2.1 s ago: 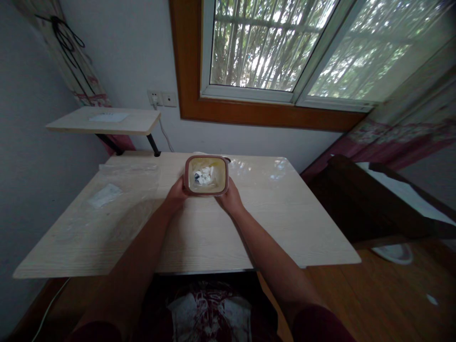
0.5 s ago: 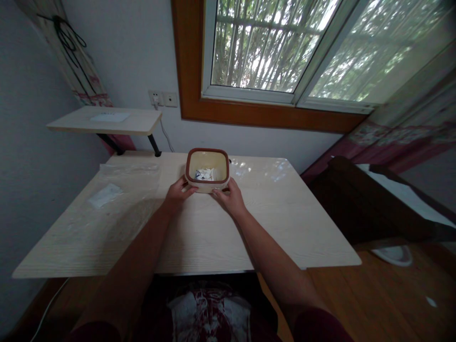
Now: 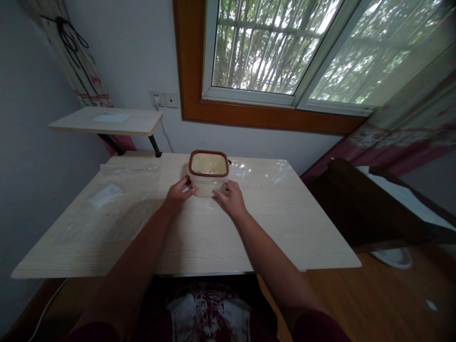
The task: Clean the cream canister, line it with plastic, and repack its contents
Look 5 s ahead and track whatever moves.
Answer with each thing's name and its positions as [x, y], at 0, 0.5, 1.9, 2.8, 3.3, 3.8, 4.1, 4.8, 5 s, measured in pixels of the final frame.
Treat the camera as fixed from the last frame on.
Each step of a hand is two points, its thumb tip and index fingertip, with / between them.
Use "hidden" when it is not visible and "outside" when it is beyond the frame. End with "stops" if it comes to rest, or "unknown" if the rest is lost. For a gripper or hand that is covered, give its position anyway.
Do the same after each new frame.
left hand: [197, 189]/[193, 177] [198, 191]/[194, 179] [205, 192]/[198, 172] stops
right hand: [214, 192]/[218, 182] [215, 192]/[218, 182] [226, 196]/[223, 182] [207, 171]/[206, 170] [194, 180]/[197, 178] [195, 179]/[197, 177] [195, 177]/[197, 176] [198, 167]/[199, 168] [201, 161]/[201, 162]

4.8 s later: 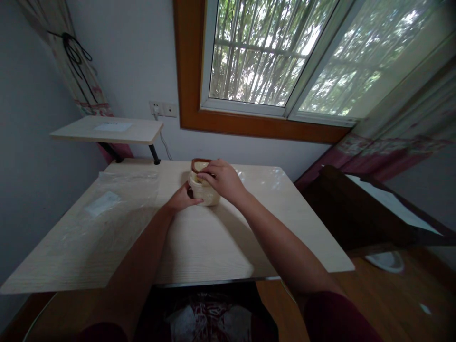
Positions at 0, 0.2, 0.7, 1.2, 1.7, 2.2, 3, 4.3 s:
brown rim ring: [208, 168] [210, 163] [219, 157] [251, 170] [251, 193] stops
right hand: [198, 175]/[199, 176] [201, 170]/[201, 170] [214, 164]/[212, 165] [246, 180]/[244, 180] [246, 205]/[245, 203] [244, 208]/[242, 206] [243, 209]/[241, 206] [211, 207]/[218, 188]

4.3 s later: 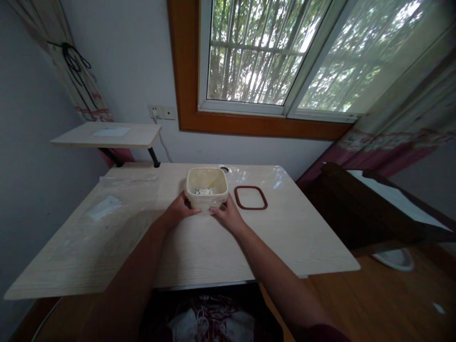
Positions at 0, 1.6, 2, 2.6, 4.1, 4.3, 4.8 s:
left hand: [201, 211]/[196, 192] [181, 178]/[188, 177] unknown
right hand: [210, 209]/[217, 189] [224, 191]/[222, 184] [224, 179]/[223, 179] [220, 174]/[225, 179] [224, 170]/[224, 164] [224, 169]/[224, 165] [218, 163]/[215, 167]

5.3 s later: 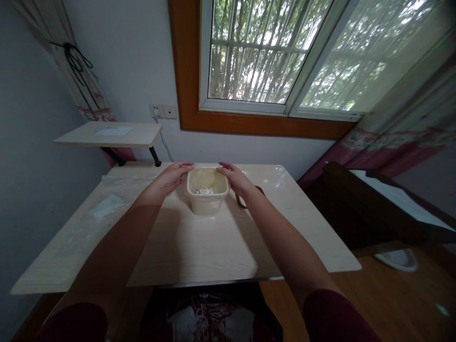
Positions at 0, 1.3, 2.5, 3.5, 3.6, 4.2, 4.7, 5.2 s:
left hand: [196, 168]/[195, 166] [193, 171]/[191, 167] [181, 189]/[188, 186] [187, 173]/[188, 173] [187, 170]/[189, 171] [194, 173]/[195, 169] [198, 178]/[205, 167] [197, 176]/[198, 175]
right hand: [217, 169]/[218, 164] [223, 172]/[226, 169] [231, 191]/[226, 187] [231, 175]/[228, 175] [231, 173]/[227, 173] [212, 173]/[209, 173] [206, 180]/[208, 171] [209, 183]/[209, 165]

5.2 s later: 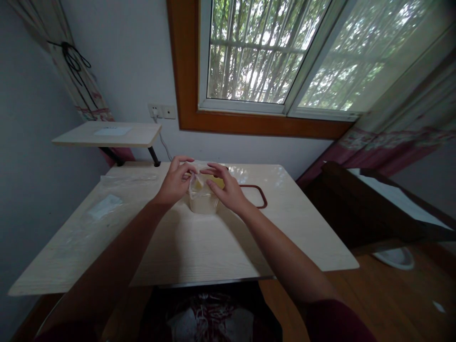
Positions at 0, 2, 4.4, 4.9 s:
clear plastic bag with white scraps: [201, 181] [188, 166] [162, 180] [181, 186]
left hand: [195, 176]/[197, 175] [159, 146]/[161, 147] [153, 162]/[145, 159] [178, 174]/[169, 170]
right hand: [208, 182]/[207, 165] [206, 207]/[223, 179] unknown

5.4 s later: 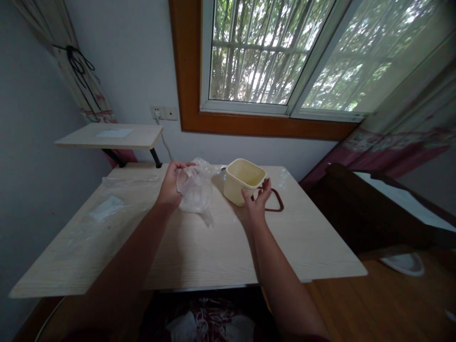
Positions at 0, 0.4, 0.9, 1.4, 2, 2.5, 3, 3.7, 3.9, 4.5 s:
clear plastic bag with white scraps: [195, 189] [198, 187] [191, 184] [188, 184] [198, 189] [203, 196] [203, 208] [191, 213] [190, 212] [194, 216]
left hand: [193, 172]/[184, 169] [196, 169]/[188, 167] [174, 158]/[165, 159] [172, 156]/[162, 156] [203, 175]/[193, 167] [193, 187]/[189, 173] [201, 204]/[199, 193] unknown
right hand: [245, 192]/[263, 179] [227, 211]/[234, 206] [226, 201]/[225, 208] [226, 204]/[229, 193] [189, 197]/[199, 172] [205, 182]/[203, 178] [205, 186]/[202, 186] [189, 207]/[200, 194] [187, 220]/[198, 206] [198, 224]/[195, 214]

